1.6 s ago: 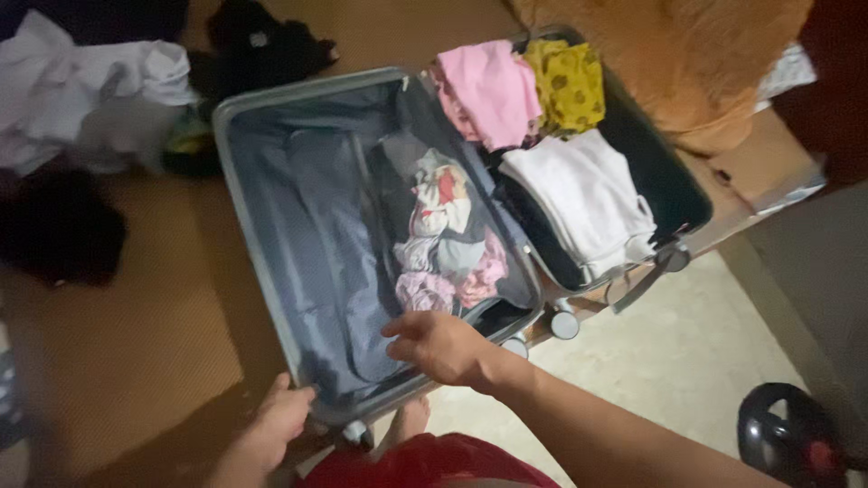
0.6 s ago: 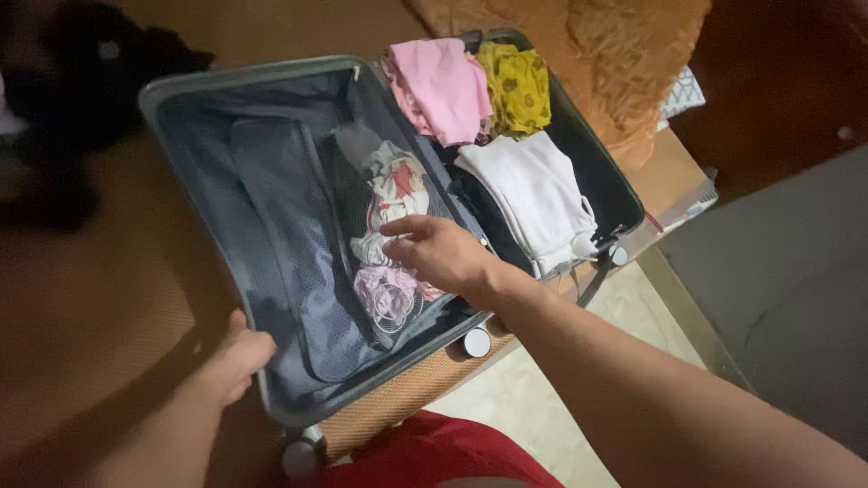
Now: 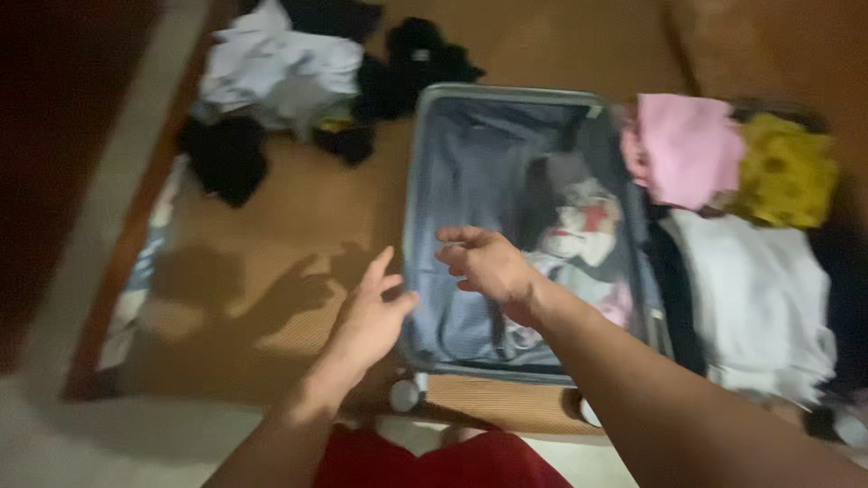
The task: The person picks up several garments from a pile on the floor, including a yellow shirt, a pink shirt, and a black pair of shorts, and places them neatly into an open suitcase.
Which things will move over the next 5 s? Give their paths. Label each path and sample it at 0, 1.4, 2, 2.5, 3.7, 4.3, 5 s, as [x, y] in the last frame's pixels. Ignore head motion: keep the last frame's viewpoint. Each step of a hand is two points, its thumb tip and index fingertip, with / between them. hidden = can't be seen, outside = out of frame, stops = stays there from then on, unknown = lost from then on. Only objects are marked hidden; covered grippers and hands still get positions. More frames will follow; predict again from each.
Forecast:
black shorts with pink print: [225, 157] [225, 157] [225, 157] [186, 200] [322, 191] [375, 281] outside
left hand: [414, 296]/[386, 250] [82, 280]/[112, 274] [139, 193]/[144, 175] [108, 221]/[124, 200] outside/[28, 121] [46, 240]/[106, 202] outside
right hand: [444, 256]/[441, 239] [23, 246]/[62, 241] [30, 184]/[76, 184] [23, 179]/[66, 185] [7, 123]/[25, 112] [155, 292]/[185, 274] outside

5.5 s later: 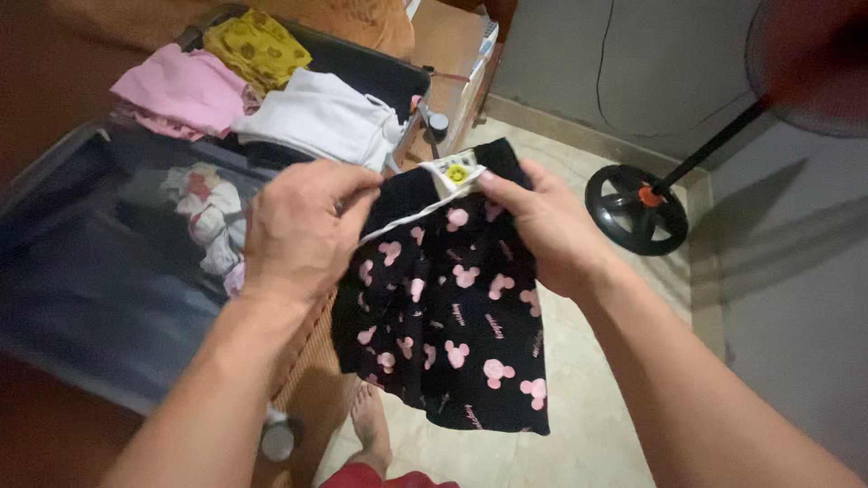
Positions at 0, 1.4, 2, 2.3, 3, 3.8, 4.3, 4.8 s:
black shorts with pink print: [445, 291] [406, 95] [397, 103] [363, 31] [298, 137] outside [286, 18] [286, 18]
left hand: [377, 199]/[377, 178] [375, 30]/[357, 29] outside [397, 3]/outside [280, 9]/[287, 22] outside outside [326, 10]/[314, 17]
right hand: [482, 184]/[471, 174] [451, 14]/outside [441, 6]/outside outside outside outside outside outside/[310, 2]

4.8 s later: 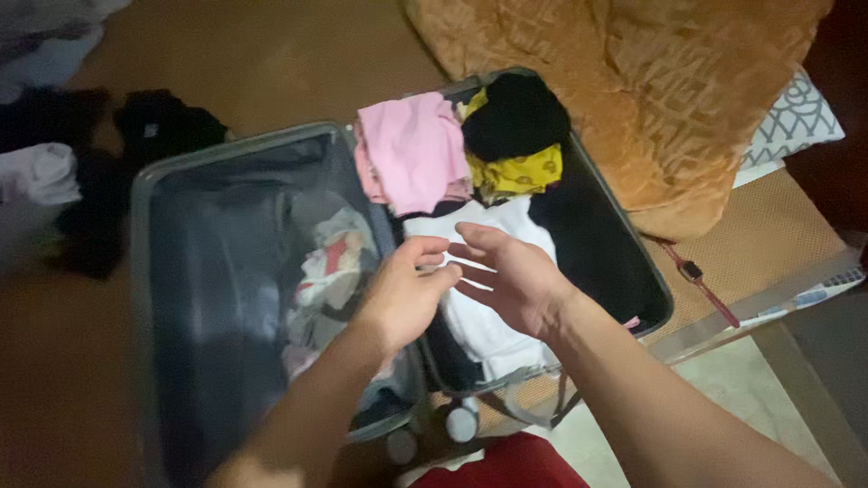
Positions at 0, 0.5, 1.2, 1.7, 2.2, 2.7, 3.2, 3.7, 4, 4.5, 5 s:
black garment with yellow-blue panel: [88, 233] [88, 233] [88, 233] [88, 233] [88, 233] [88, 233] [88, 233] [88, 233] [88, 233] [88, 233] [65, 200]
left hand: [454, 273]/[446, 251] [292, 458]/[311, 429] outside outside outside outside outside outside outside outside/[10, 244] outside
right hand: [473, 229]/[457, 229] [311, 427]/[309, 396] outside outside outside outside outside outside outside outside outside

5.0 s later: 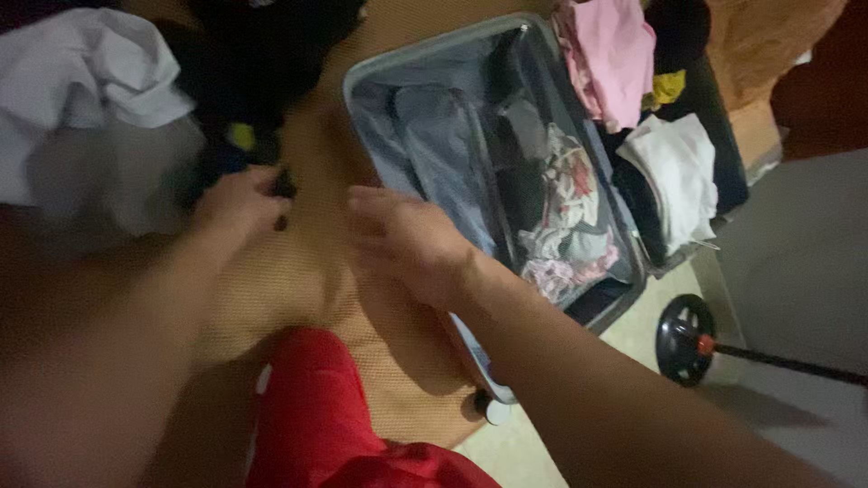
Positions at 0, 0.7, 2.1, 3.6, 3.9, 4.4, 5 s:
black garment with yellow-blue panel: [241, 156] [515, 276] [459, 395] [513, 471] [464, 417] outside outside
left hand: [291, 211]/[263, 165] outside outside outside outside outside outside
right hand: [364, 243]/[348, 202] [712, 429]/[650, 443] outside outside outside outside outside

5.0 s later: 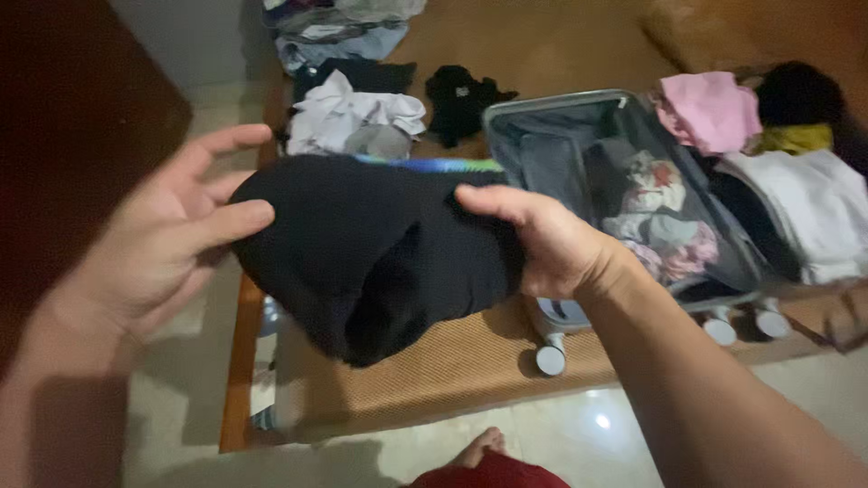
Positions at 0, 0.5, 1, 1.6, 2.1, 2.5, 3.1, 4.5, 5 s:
black garment with yellow-blue panel: [380, 251] [456, 311] [683, 463] outside outside outside outside outside [839, 57]
left hand: [268, 228]/[276, 153] [371, 218]/[381, 157] [532, 368]/[576, 299] [716, 406]/[716, 368] [730, 281]/[728, 257] [689, 183]/[737, 117] [865, 105]/[866, 148] outside [839, 0]/[836, 18]
right hand: [465, 203]/[429, 227] [589, 327]/[558, 306] outside/[839, 392] outside outside outside outside outside outside

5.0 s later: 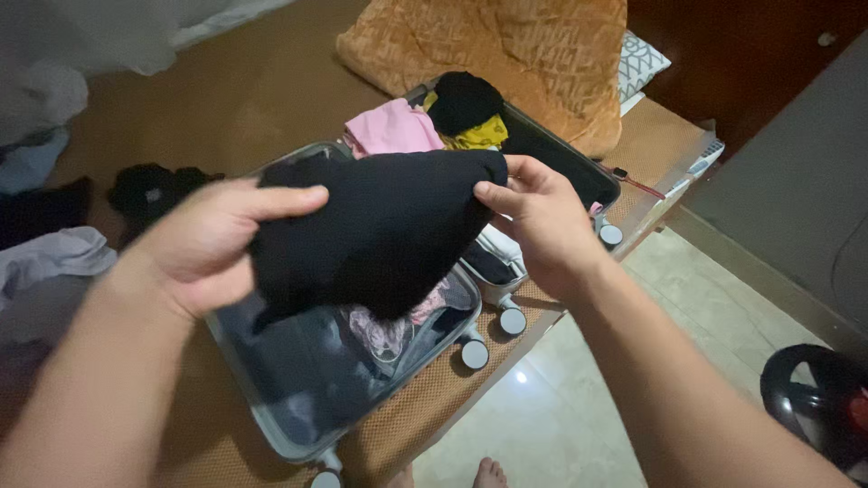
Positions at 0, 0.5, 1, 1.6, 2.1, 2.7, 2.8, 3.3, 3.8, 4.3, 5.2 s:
black garment with yellow-blue panel: [373, 228] [410, 238] [476, 178] [561, 224] [626, 169] [570, 131] [564, 131] [539, 118] [531, 95] [575, 39] [567, 89]
left hand: [313, 194]/[345, 192] [381, 219]/[410, 210] [375, 257]/[448, 285] [495, 204]/[499, 206] [592, 143]/[595, 142] [497, 123]/[511, 127] [495, 135]/[505, 138] [488, 128]/[487, 134] [487, 114]/[479, 112] [569, 74]/[581, 29] [552, 84]/[513, 88]
right hand: [477, 191]/[477, 174] [470, 194]/[412, 252] [529, 161]/[486, 160] [632, 235]/[595, 231] [704, 174]/[669, 191] [627, 112]/[610, 127] [617, 107]/[601, 128] [593, 86]/[575, 103] [592, 60]/[572, 78] outside/[561, 27] [595, 70]/[580, 90]

